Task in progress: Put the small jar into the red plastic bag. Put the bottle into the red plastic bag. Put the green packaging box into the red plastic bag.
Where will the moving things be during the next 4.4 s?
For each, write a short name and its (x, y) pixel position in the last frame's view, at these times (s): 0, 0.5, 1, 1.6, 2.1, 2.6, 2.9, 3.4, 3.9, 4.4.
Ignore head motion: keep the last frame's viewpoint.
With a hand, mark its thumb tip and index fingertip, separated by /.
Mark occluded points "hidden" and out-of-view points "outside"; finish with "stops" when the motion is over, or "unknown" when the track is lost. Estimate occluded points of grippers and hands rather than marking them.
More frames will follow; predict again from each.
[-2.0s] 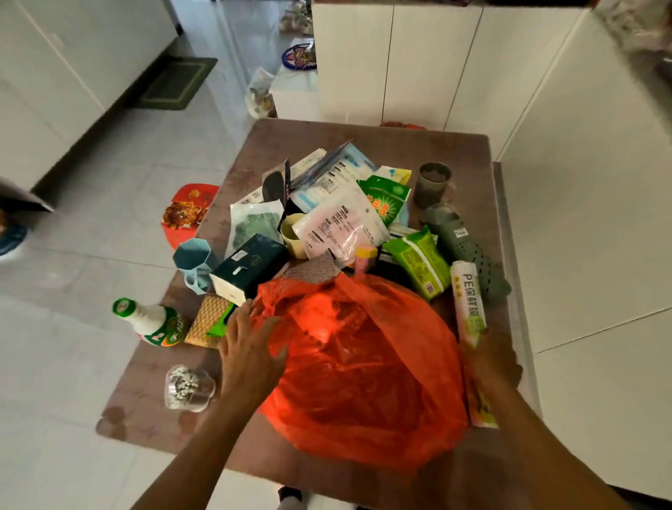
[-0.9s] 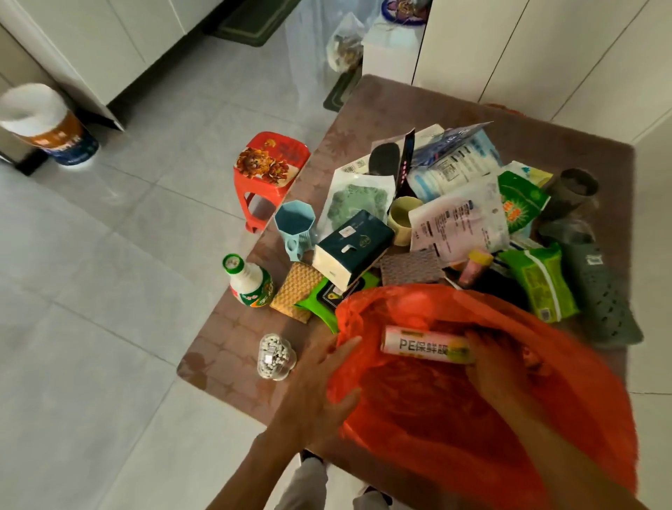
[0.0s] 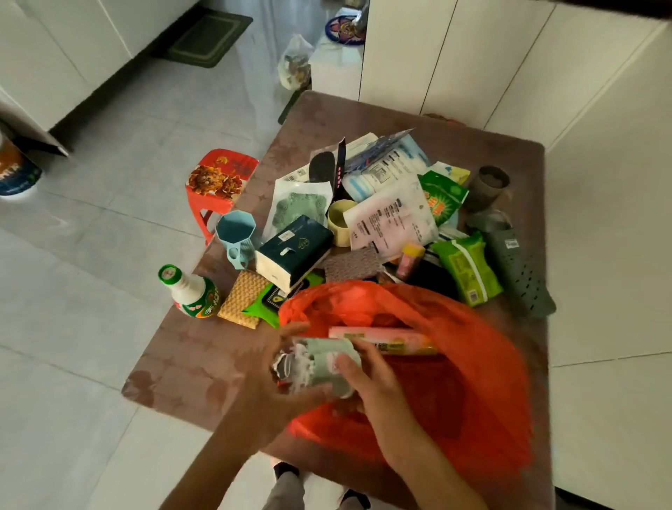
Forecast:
red plastic bag: (415, 379) (415, 379) (415, 379) (415, 379) (415, 379) (402, 362) (390, 371) (412, 372) (416, 379) (406, 368)
small clear jar: (318, 366) (426, 374) (429, 382) stops
white bottle with green cap: (191, 292) (191, 292) (189, 286) (354, 358) (331, 379) (315, 362) stops
lime green soft pack: (467, 269) (467, 269) (467, 269) (467, 269) (467, 269) (467, 269) (457, 260) (483, 242) (354, 365) (373, 380)
gray perforated holder: (516, 263) (516, 263) (516, 263) (516, 263) (516, 263) (516, 263) (516, 263) (516, 263) (516, 263) (516, 246)
left hand: (339, 400)/(318, 337) (294, 342)/(284, 330) (205, 274)/(195, 273) (374, 371)/(369, 348) (285, 360)/(267, 335) (296, 324)/(306, 318) (311, 332)/(324, 321) (331, 338)/(332, 332) (322, 350)/(334, 347) (342, 344)/(356, 341)
right hand: (342, 363)/(343, 347) (435, 363)/(442, 359) (375, 406)/(373, 386) (331, 379)/(359, 340) (313, 396)/(336, 349) (334, 357)/(332, 328) (469, 240)/(486, 224) (474, 244)/(514, 219) (358, 391)/(356, 335) (510, 279)/(535, 263)

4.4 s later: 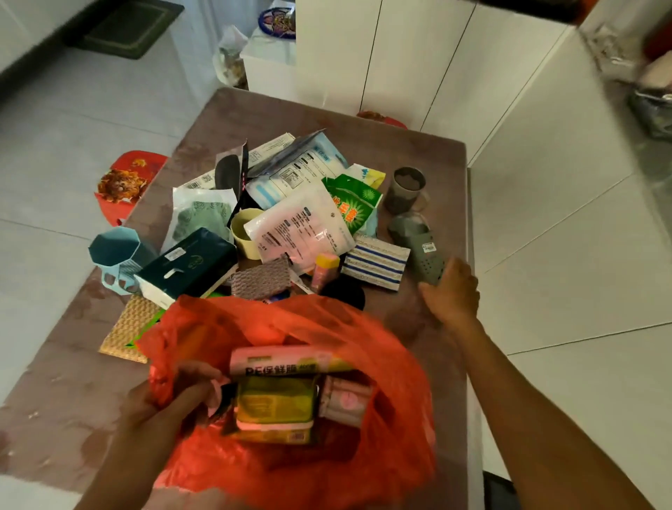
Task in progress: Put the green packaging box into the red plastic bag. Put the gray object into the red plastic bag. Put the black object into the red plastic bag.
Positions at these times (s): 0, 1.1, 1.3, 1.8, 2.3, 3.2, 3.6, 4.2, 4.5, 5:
red plastic bag: (294, 405) (287, 408) (295, 403) (280, 420) (289, 422) (266, 449) (275, 431) (285, 417) (267, 412) (283, 408)
gray perforated holder: (425, 252) (304, 379) stops
black roll: (343, 292) (343, 292) (343, 292) (335, 287) (225, 444) (220, 454) stops
gray-brown scouring sponge: (260, 280) (260, 280) (260, 280) (260, 280) (260, 280) (253, 285) (273, 318) (289, 436) stops
pink bottle with yellow cap: (324, 271) (324, 271) (324, 271) (324, 271) (324, 271) (324, 271) (324, 271) (324, 271) (325, 265) (249, 411)
left hand: (208, 389)/(220, 386) (105, 367)/(154, 365) (149, 366)/(178, 352) (154, 375)/(163, 349) (106, 433)/(112, 370) (72, 393)/(156, 388) (124, 380)/(181, 378) (206, 374)/(233, 377) (181, 370)/(215, 375) (143, 389)/(170, 395)
right hand: (421, 287)/(446, 269) (342, 407)/(343, 348) (328, 316)/(327, 297) (313, 301)/(335, 278) (228, 471)/(240, 413) (272, 293)/(267, 273) (287, 361)/(282, 342) (320, 287)/(333, 274) (310, 267)/(335, 250) (222, 446)/(253, 383)

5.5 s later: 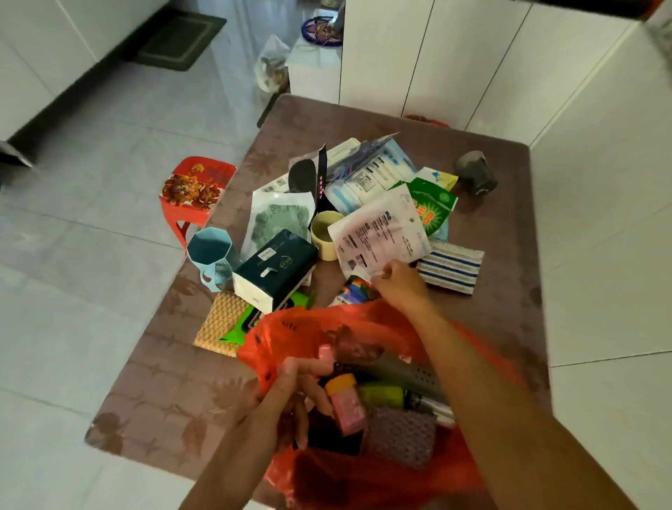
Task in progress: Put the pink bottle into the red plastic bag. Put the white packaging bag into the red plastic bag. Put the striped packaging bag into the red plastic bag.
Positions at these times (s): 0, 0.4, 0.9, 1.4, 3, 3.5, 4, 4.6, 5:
red plastic bag: (378, 405) (381, 403) (398, 444) (381, 422) (404, 411) (406, 388) (431, 388) (424, 427) (420, 429)
small colorful printed packet: (357, 291) (377, 254) (374, 399) (351, 360) stops
white pouch with printed label: (379, 232) (379, 232) (379, 232) (379, 232) (453, 405) (432, 424) stops
blue and white striped sponge: (452, 266) (452, 266) (452, 266) (452, 266) (452, 266) (452, 266) (445, 257) (389, 388) (389, 388)
left hand: (292, 359)/(335, 371) (294, 352)/(336, 363) (298, 354)/(311, 320) (292, 354)/(324, 347) (271, 299)/(330, 307) (336, 299)/(357, 310) (333, 321)/(358, 317) (311, 330)/(336, 326) (277, 341)/(287, 316)
right hand: (375, 278)/(381, 274) (381, 257)/(389, 247) (391, 400)/(389, 376) (484, 360)/(490, 339) (437, 377)/(430, 364) (444, 263)/(441, 249) (450, 267)/(456, 255) (523, 405)/(528, 370) (433, 319)/(425, 301)

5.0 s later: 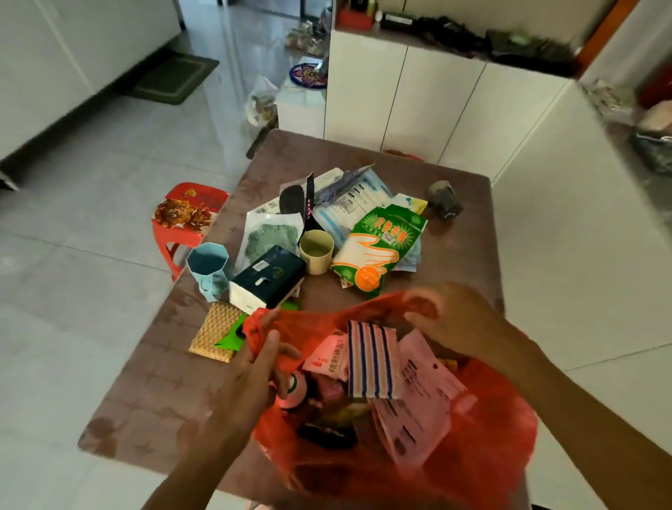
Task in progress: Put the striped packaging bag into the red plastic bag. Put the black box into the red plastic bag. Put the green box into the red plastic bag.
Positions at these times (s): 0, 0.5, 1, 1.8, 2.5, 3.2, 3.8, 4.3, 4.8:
red plastic bag: (394, 400) (352, 359) (397, 385) (364, 362) (376, 371) (366, 358) (361, 371) (382, 362) (368, 353)
dark tissue box with white ends: (268, 280) (259, 291) (383, 353) (417, 301) stops
green wipes pack with black lid: (237, 333) (237, 333) (237, 333) (251, 331) (361, 319) (344, 323) stops
gold scouring sponge: (215, 331) (215, 331) (215, 331) (215, 331) (215, 331) (209, 338) (293, 268) (414, 365) (414, 365)
left hand: (274, 327)/(282, 309) (271, 339)/(284, 330) (291, 321)/(294, 288) (275, 347)/(285, 337) (283, 331)/(282, 301) (261, 351)/(275, 366) (252, 333)/(273, 323) (286, 341)/(304, 331) (247, 349)/(262, 342)
right hand: (403, 310)/(397, 298) (276, 293)/(248, 258) (392, 399)/(385, 323) (267, 320)/(237, 310) (368, 351)/(367, 297) (214, 318)/(195, 316) (294, 275)/(292, 258) (392, 312)/(390, 304) (229, 279)/(218, 265)

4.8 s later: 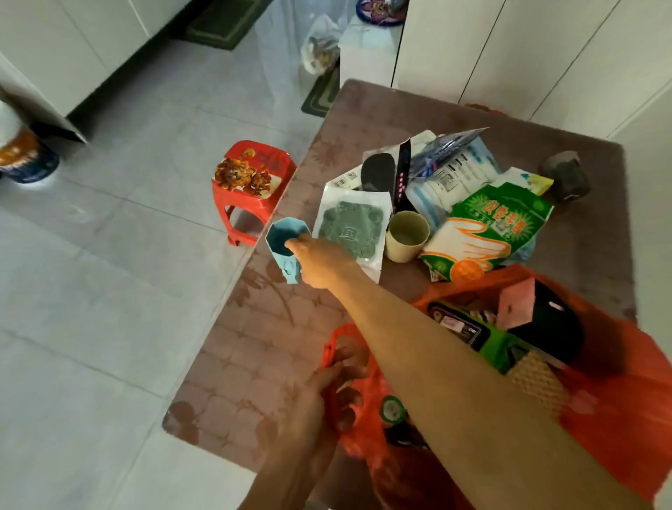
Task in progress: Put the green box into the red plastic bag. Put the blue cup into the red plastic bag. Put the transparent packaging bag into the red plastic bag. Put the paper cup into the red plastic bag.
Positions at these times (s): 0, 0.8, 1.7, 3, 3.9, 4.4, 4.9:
red plastic bag: (504, 394) (665, 507) (613, 491) (571, 420) (511, 399) (516, 422) (523, 379)
blue faceted cup: (287, 247) (454, 437) hidden hidden hidden hidden hidden
clear packet with green flower-shaped mat: (352, 228) (352, 228) (352, 228) (390, 214) (312, 203) (521, 388) (512, 414)
left hand: (344, 365)/(357, 354) (517, 412)/(520, 329) (545, 308)/(575, 269) (469, 227)/(472, 226) (337, 184)/(324, 170) (545, 372)/(541, 357) (450, 297)/(438, 281)
right hand: (310, 267)/(297, 249) (463, 430)/(467, 445) outside (554, 307)/(539, 303) (570, 332)/(559, 320) outside (459, 228)/(447, 219)

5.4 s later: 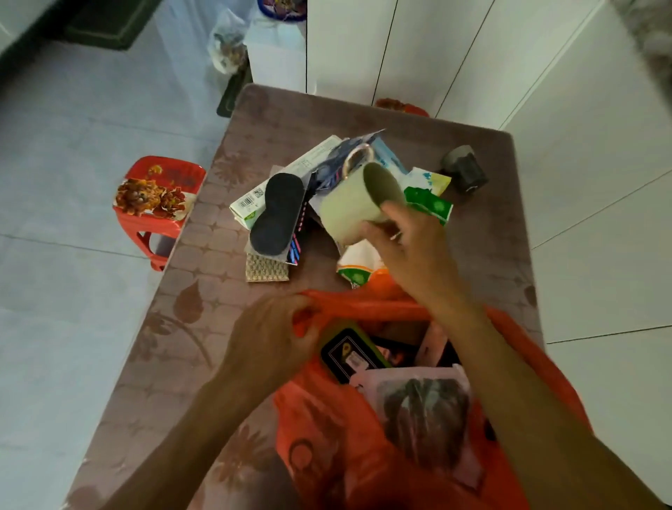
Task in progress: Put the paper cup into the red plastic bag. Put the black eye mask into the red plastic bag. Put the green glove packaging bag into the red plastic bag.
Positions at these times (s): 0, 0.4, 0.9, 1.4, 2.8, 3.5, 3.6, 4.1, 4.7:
red plastic bag: (425, 405) (426, 399) (435, 397) (435, 397) (435, 397) (435, 397) (435, 397) (443, 419) (444, 373)
beige cup: (362, 202) (416, 332) (411, 323) stops
packaged black eye mask: (278, 215) (278, 215) (278, 215) (255, 182) (402, 435) (402, 435) (402, 435) (402, 435) hidden
pale woven scouring sponge: (267, 268) (267, 268) (267, 268) (267, 268) (283, 255) (433, 369) (445, 401) hidden hidden
green glove packet: (404, 226) (404, 226) (404, 226) (404, 226) (404, 226) (464, 200) (551, 173) (421, 406) (411, 384)
left hand: (313, 322)/(317, 303) (340, 338)/(356, 263) (284, 259)/(272, 251) (261, 214)/(253, 207) (292, 265)/(272, 253) (402, 367)/(407, 357) (411, 382)/(419, 371) (330, 380)/(365, 341) (350, 207)/(335, 222)
right hand: (362, 224)/(370, 225) (432, 341)/(424, 346) (431, 335)/(430, 329) (474, 364)/(471, 343) (449, 270)/(449, 259) (453, 211)/(467, 198) (517, 208)/(534, 183) (437, 370)/(418, 335) (426, 334)/(413, 327)

